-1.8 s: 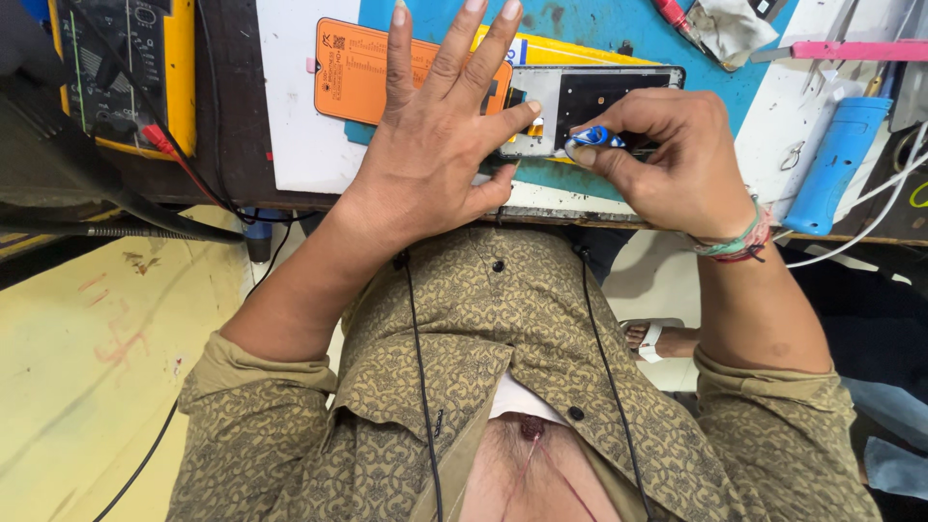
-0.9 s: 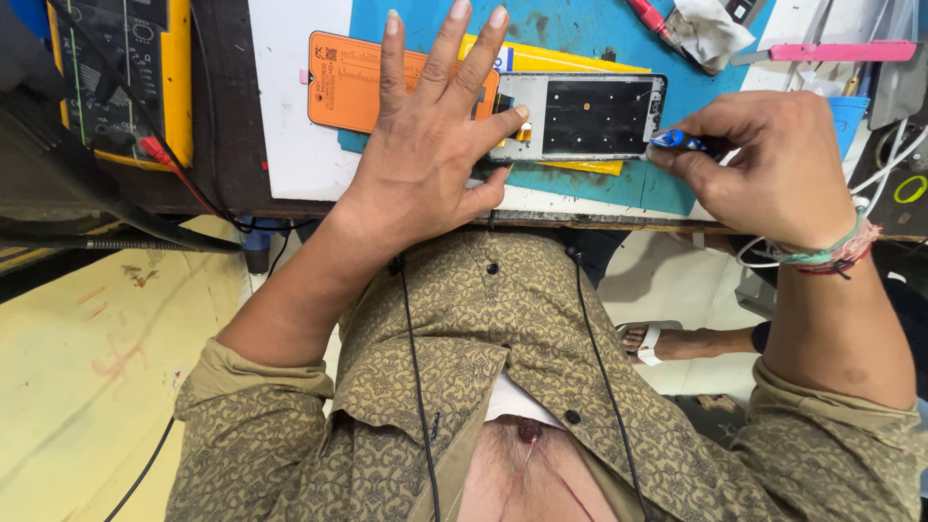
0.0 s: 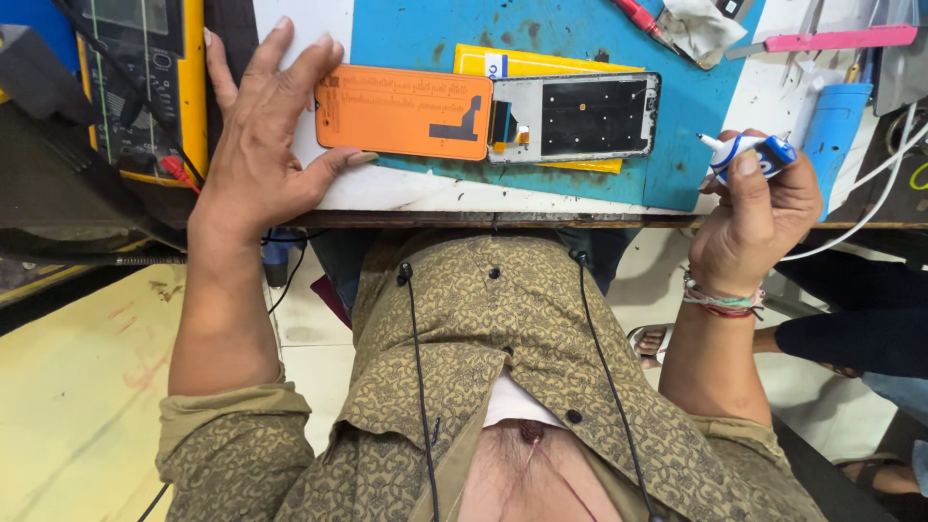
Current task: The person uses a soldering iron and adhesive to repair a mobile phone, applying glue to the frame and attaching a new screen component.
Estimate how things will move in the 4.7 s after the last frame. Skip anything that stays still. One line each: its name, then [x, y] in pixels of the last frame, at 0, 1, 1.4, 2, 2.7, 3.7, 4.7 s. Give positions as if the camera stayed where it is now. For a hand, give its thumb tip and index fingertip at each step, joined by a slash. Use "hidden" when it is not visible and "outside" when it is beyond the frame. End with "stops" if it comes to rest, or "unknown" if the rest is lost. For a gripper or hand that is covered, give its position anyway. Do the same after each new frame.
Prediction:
blue and white glue tube: [751, 154] [759, 189] [634, 158] [535, 82] [521, 83] [518, 88] [517, 115]
replacement screen with orange and black film: [402, 112] [748, 8] [643, 33] stops
blue phone frame: [574, 117] [574, 117] [574, 117] [519, 116] [515, 117] [514, 115] [524, 86]
left hand: [366, 159]/[328, 50] [748, 32]/outside unknown
right hand: [750, 155]/[751, 141] [746, 183]/[749, 164] [612, 163]/[631, 142] [520, 89]/[535, 64] [514, 86]/[525, 63] [507, 88]/[519, 70] [509, 116]/[519, 99]

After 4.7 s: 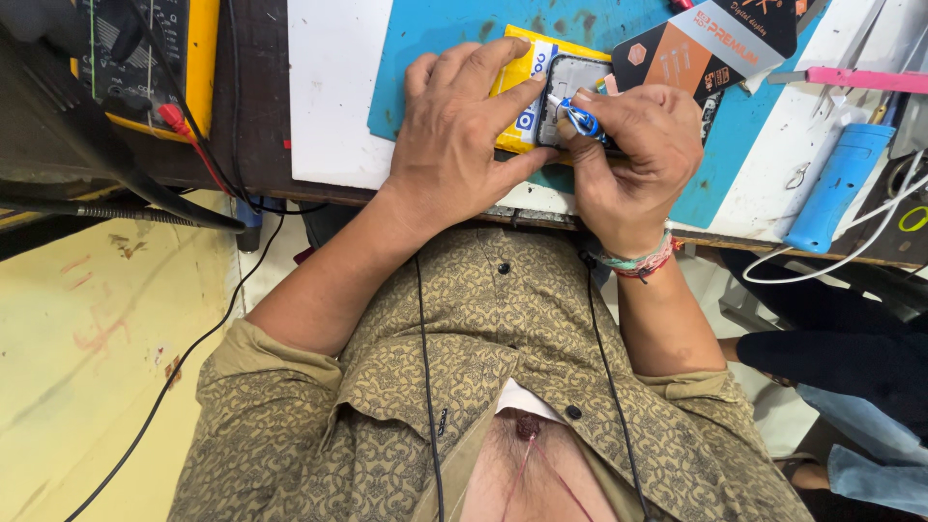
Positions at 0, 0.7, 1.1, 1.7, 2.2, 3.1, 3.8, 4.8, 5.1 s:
blue and white glue tube: [583, 120] [584, 144] [576, 144] [574, 159] [614, 159] [421, 12] stops
replacement screen with orange and black film: [702, 52] [702, 52] [702, 52] [702, 52] [702, 52] [702, 52] [702, 52] [655, 97] [650, 115]
blue phone frame: [577, 84] [575, 93] [575, 94] [576, 100] [577, 106] [586, 116] stops
left hand: [544, 162]/[538, 81] [545, 160]/[537, 83] [544, 162]/[536, 84] [541, 160]/[535, 85] [551, 170]/[541, 85] [466, 113]/[465, 49] [434, 121]/[438, 82] [488, 160]/[492, 123] [548, 185]/[549, 100]
right hand: [562, 116]/[578, 99] [562, 138]/[576, 123] [556, 136]/[573, 125] [555, 153]/[570, 139] [589, 154]/[606, 147] [550, 170]/[594, 86] [516, 52]/outside [682, 123]/[635, 49] [656, 163]/[642, 68]

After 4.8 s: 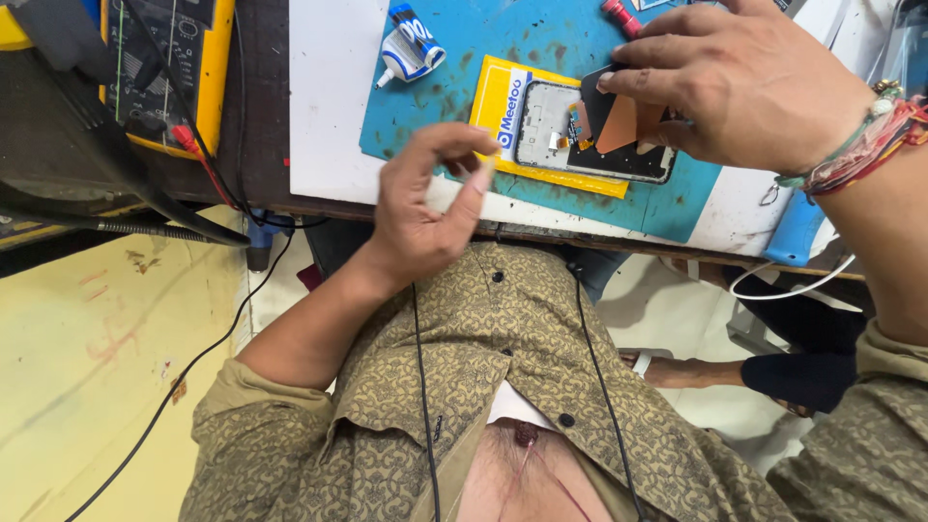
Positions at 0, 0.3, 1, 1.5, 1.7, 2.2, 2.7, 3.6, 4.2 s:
replacement screen with orange and black film: [631, 116] [625, 130] [572, 139] [570, 137] [570, 138] [569, 139] [569, 141] [569, 153] [589, 185]
blue phone frame: [568, 130] [568, 130] [556, 134] [556, 131] [556, 131] [554, 127] [555, 129] [556, 145] [589, 165]
left hand: [480, 174]/[481, 140] [535, 194]/[533, 121] [513, 189]/[516, 150] [518, 189]/[519, 140] [526, 196]/[525, 143] [535, 205]/[540, 139] [533, 202]/[538, 142] [536, 180]/[520, 117] [525, 182]/[535, 174]
right hand: [656, 137]/[608, 74] [634, 172]/[612, 89] [579, 182]/[563, 109] [586, 178]/[560, 108] [584, 176]/[560, 107] [579, 176]/[557, 104] [579, 174]/[554, 109] [559, 188]/[551, 135] [583, 232]/[671, 149]

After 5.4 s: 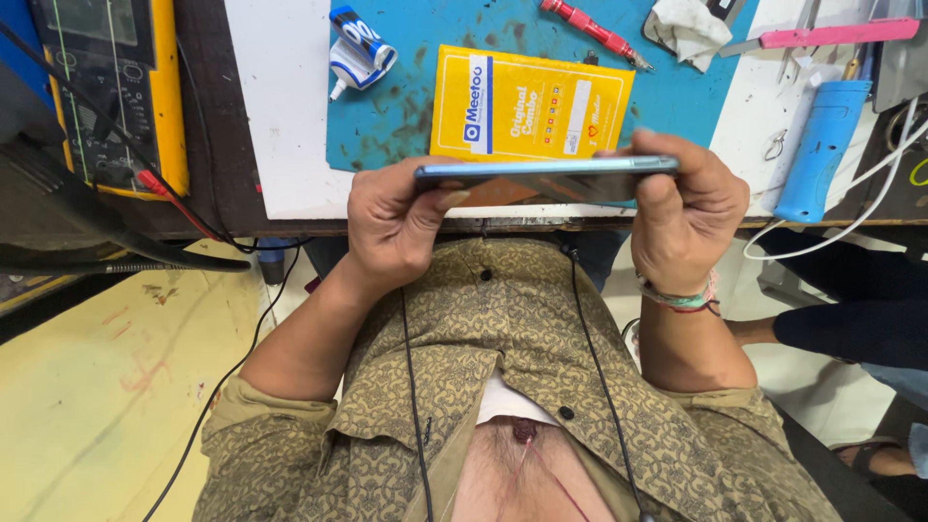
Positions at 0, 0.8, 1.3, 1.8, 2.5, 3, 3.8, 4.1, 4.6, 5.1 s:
replacement screen with orange and black film: [548, 187] [522, 224] [522, 203] [535, 237] [529, 233] [518, 209] [459, 145] [447, 124] [453, 121] [276, 122]
blue phone frame: [548, 170] [522, 209] [507, 179] [538, 220] [547, 215] [510, 185] [463, 138] [452, 120] [458, 117] [279, 118]
left hand: [448, 189]/[461, 174] [481, 218]/[491, 185] [490, 205]/[503, 170] [527, 224]/[549, 197] [532, 241]/[546, 182] [499, 211]/[512, 178] [415, 105]/[422, 92] [392, 86]/[402, 68] [393, 84]/[401, 61] [248, 68]/[255, 65]
right hand: [650, 184]/[647, 145] [563, 221]/[563, 189] [535, 216]/[533, 193] [564, 224]/[575, 181] [580, 225]/[584, 191] [529, 224]/[528, 193] [534, 208]/[525, 174] [500, 218]/[520, 163] [479, 224]/[526, 151] [507, 188]/[522, 160]

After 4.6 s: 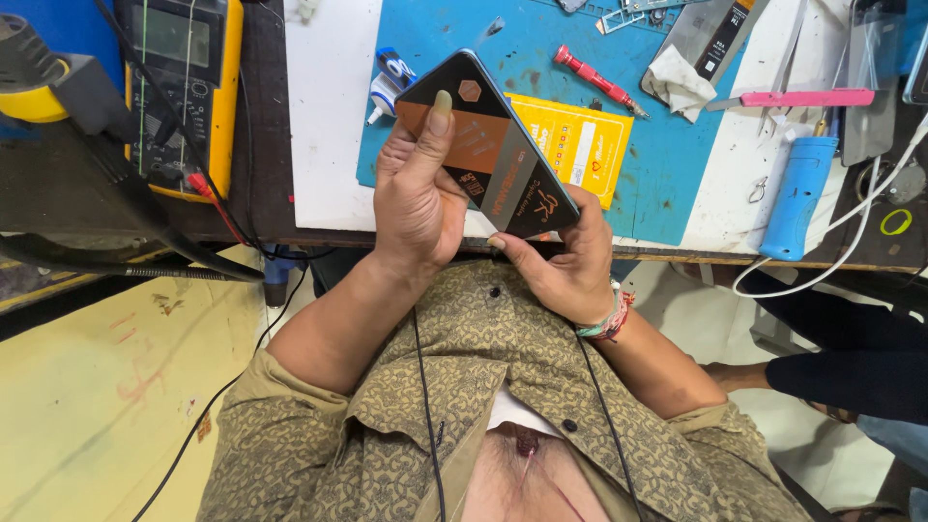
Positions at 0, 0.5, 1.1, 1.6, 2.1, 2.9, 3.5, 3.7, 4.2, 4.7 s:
replacement screen with orange and black film: [486, 148] [335, 137] [356, 182] [335, 115] [365, 118] [342, 117] stops
blue phone frame: [490, 145] [338, 134] [359, 178] [335, 115] [365, 118] [342, 117] stops
blue-handled rotary tool with metal tip: [798, 197] [798, 197] [798, 197] [798, 197] [798, 197] [801, 169] [769, 210] [854, 198] [625, 188] [598, 200]
left hand: [436, 114]/[446, 95] [317, 92]/[322, 90] [377, 146]/[383, 138] [353, 61]/[337, 30] [376, 72]/[354, 55] [551, 242]/[513, 130] [512, 222]/[474, 134] [512, 220]/[472, 136] [513, 219]/[470, 131] [514, 218]/[460, 120]
right hand: [498, 244]/[545, 180] [525, 212]/[541, 187] [445, 132]/[404, 74] unknown

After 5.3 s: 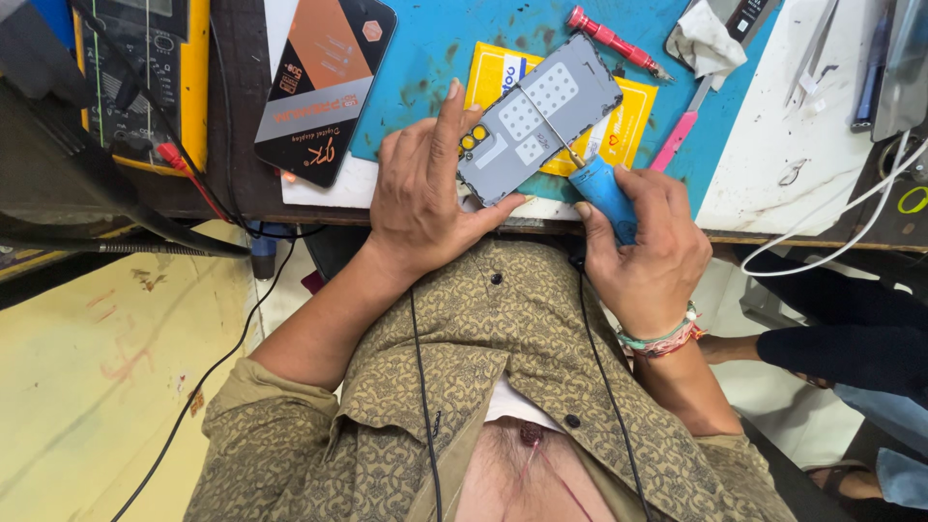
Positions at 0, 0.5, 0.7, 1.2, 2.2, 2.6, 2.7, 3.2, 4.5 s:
grey phone back cover: [538, 120] [558, 121] [560, 120] [558, 120] [560, 116] [561, 117] [563, 117] [564, 117] [576, 100]
left hand: [520, 206]/[448, 88] [534, 201]/[472, 75] [536, 201]/[467, 73] [536, 199]/[455, 80] [535, 196]/[461, 79] [537, 196]/[467, 79] [537, 196]/[468, 79] [539, 195]/[465, 72] [548, 181]/[446, 47]

